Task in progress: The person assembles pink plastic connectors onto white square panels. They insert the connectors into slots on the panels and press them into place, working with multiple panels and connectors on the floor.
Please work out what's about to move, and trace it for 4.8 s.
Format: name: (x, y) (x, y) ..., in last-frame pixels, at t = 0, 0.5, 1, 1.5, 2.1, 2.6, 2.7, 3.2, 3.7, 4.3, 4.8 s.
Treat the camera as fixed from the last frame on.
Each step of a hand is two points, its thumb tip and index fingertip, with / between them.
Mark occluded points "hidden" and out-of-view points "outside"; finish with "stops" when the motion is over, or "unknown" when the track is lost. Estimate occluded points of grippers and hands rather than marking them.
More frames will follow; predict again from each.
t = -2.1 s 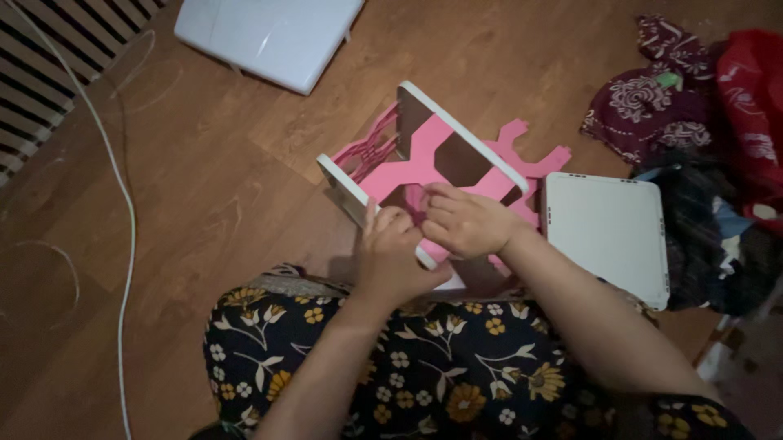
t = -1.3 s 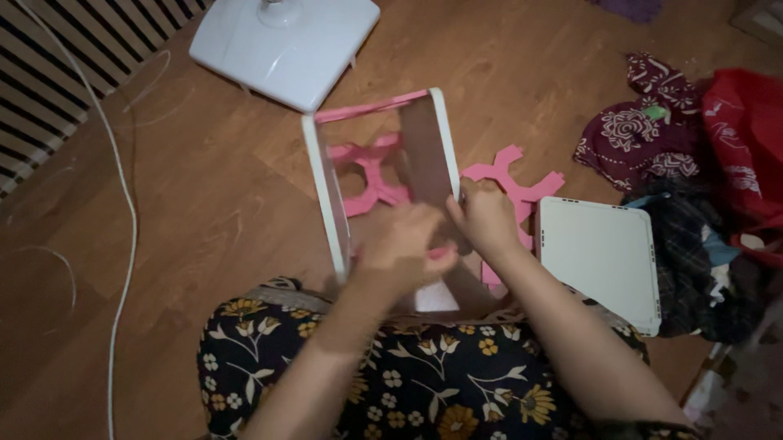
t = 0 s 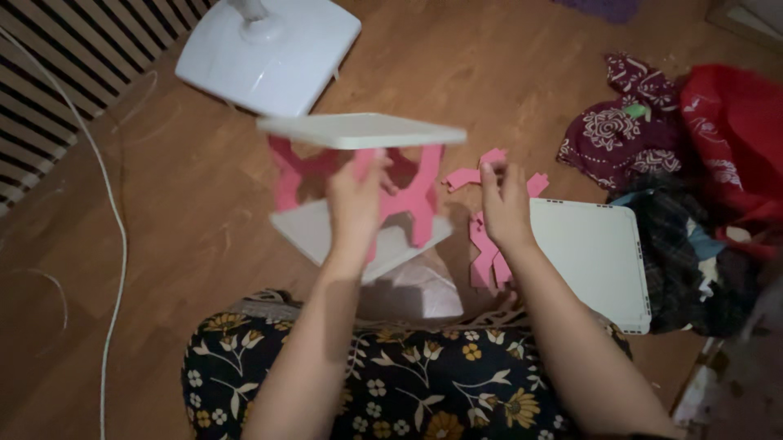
white panel rack with pink connectors: (361, 189) (390, 188) (417, 209) (423, 232) (426, 228) (430, 231) (429, 232) (422, 236) (431, 231) (431, 228) (434, 236)
left hand: (381, 155)/(387, 169) (327, 175)/(351, 177) (353, 227)/(381, 221) (380, 210)/(360, 177) (379, 193)/(382, 186) (385, 192)/(386, 183) (384, 194)/(387, 182) (380, 223)/(377, 204) (367, 225)/(375, 216) (357, 279)/(348, 248) (350, 258)/(351, 236)
right hand: (482, 164)/(490, 163) (441, 215)/(451, 177) (472, 191)/(465, 164) (459, 237)/(452, 175) (385, 199)/(392, 175) (392, 199)/(395, 178) (389, 200)/(396, 179) (388, 218)/(393, 174) (363, 275)/(373, 219) (369, 275)/(376, 246) (359, 263)/(370, 248)

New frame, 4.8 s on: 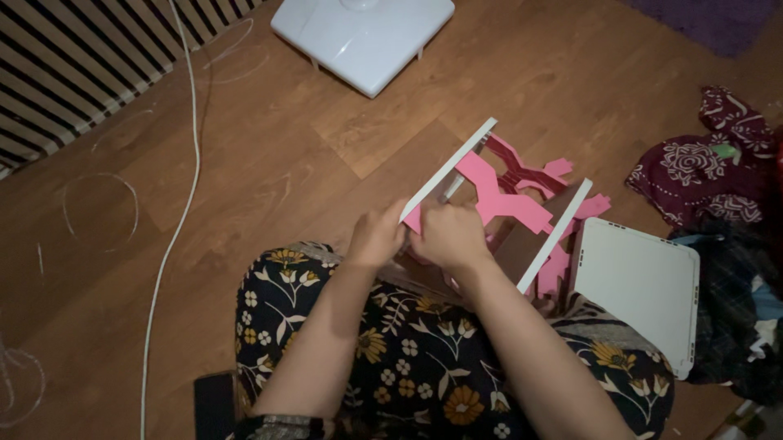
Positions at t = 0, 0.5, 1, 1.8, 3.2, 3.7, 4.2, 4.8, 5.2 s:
white panel rack with pink connectors: (492, 218) (493, 216) (491, 216) (481, 207) (441, 178) (454, 196) (452, 208) (449, 211) (443, 209)
left hand: (403, 221)/(410, 200) (407, 219)/(413, 200) (405, 221)/(419, 199) (394, 197)/(403, 153) (486, 202)/(480, 183) (498, 237)/(491, 214) (483, 176)/(487, 154) (490, 180)/(501, 160) (489, 181)/(501, 163)
right hand: (414, 226)/(427, 215) (416, 227)/(430, 214) (414, 228)/(430, 219) (571, 188)/(578, 178) (510, 197)/(503, 172) (520, 191)/(516, 162) (498, 174)/(504, 144) (500, 188)/(512, 142) (521, 164)/(532, 137)

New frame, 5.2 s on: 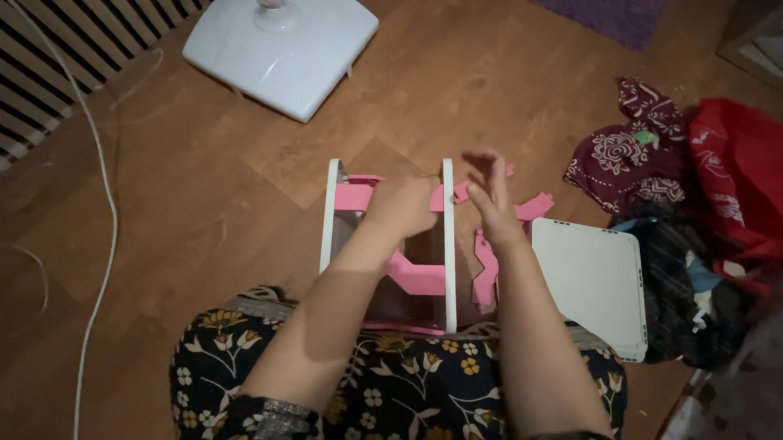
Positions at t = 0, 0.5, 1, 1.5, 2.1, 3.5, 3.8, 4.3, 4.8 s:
white panel rack with pink connectors: (389, 244) (389, 259) (383, 264) (384, 265) (381, 260) (394, 255) (402, 252) (402, 256) (413, 261)
left hand: (430, 210)/(439, 190) (453, 238)/(455, 215) (444, 246)/(449, 222) (437, 251)/(450, 228) (448, 251)/(451, 225) (434, 222)/(438, 206) (387, 218)/(375, 179) (352, 201)/(349, 192) (369, 208)/(367, 199)
right hand: (459, 189)/(466, 160) (465, 176)/(464, 198) (472, 177)/(467, 212) (475, 190)/(469, 221) (473, 183)/(463, 215) (446, 238)/(452, 193) (445, 230)/(474, 173) (356, 205)/(370, 189) (377, 209)/(379, 187)

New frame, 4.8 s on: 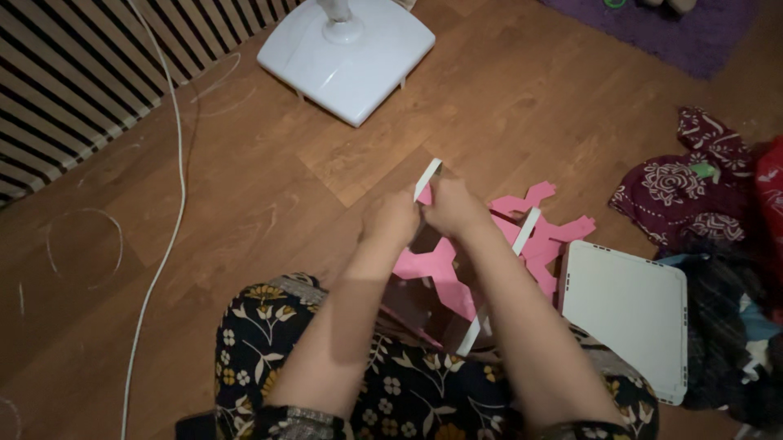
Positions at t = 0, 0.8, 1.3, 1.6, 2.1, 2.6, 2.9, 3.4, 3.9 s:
white panel rack with pink connectors: (449, 260) (454, 238) (435, 176) (437, 181) (475, 228) (488, 254) (491, 266) (497, 283) (502, 288)
left hand: (412, 205)/(411, 197) (381, 247)/(383, 240) (409, 193)/(381, 161) (383, 191)/(385, 168) (412, 202)/(413, 193) (430, 212)/(430, 210) (435, 227)/(439, 223) (454, 238)/(457, 234) (456, 241)/(462, 236)
right hand: (420, 206)/(424, 186) (497, 234)/(517, 209) (468, 239)/(464, 226) (446, 251)/(457, 238) (424, 218)/(437, 198) (438, 233)/(459, 227) (437, 237)/(462, 234) (453, 246)/(474, 253) (453, 244)/(480, 257)

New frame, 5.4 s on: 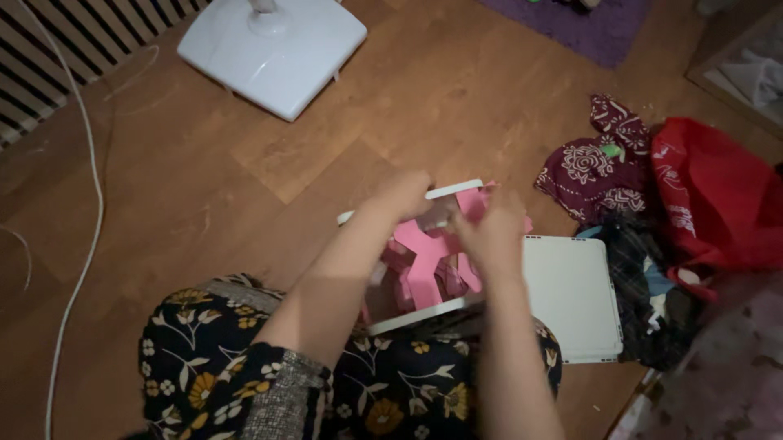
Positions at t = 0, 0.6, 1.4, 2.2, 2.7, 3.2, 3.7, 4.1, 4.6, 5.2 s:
white panel rack with pink connectors: (422, 257) (421, 251) (432, 253) (406, 208) (404, 206) (396, 204) (411, 220) (410, 175) (386, 186) (406, 178)
left hand: (431, 203)/(435, 195) (448, 202)/(453, 191) (450, 200)/(455, 176) (404, 294)/(401, 243) (386, 280)/(379, 240) (387, 273)/(375, 246) (389, 301)/(383, 267) (407, 295)/(399, 252) (389, 310)/(432, 260) (398, 285)/(393, 236)
right hand: (447, 212)/(478, 192) (449, 199)/(478, 213) (471, 211)/(475, 215) (435, 256)/(435, 236) (397, 273)/(388, 246) (393, 271)/(387, 241) (401, 297)/(405, 271) (440, 296)/(435, 258) (421, 271)/(416, 241) (406, 273)/(400, 245)

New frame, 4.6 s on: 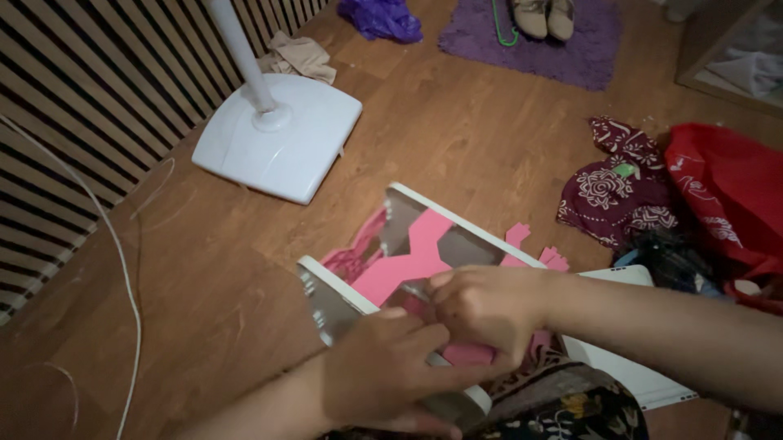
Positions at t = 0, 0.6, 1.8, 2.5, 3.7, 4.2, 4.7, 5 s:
white panel rack with pink connectors: (422, 293) (440, 280) (454, 255) (435, 297) (427, 329) (424, 325) (428, 318) (417, 305)
left hand: (453, 437)/(488, 376) (455, 403)/(441, 351) (389, 314)/(404, 283) (348, 270)/(357, 270) (392, 289)/(399, 285) (382, 280)/(392, 279) (397, 291)/(393, 285) (377, 285)/(381, 287)
right hand: (474, 376)/(462, 343) (457, 378)/(445, 349) (402, 318)/(410, 295) (354, 306)/(377, 296) (395, 284)/(389, 264) (392, 274)/(406, 270) (411, 263)/(418, 255) (534, 250)/(531, 251)

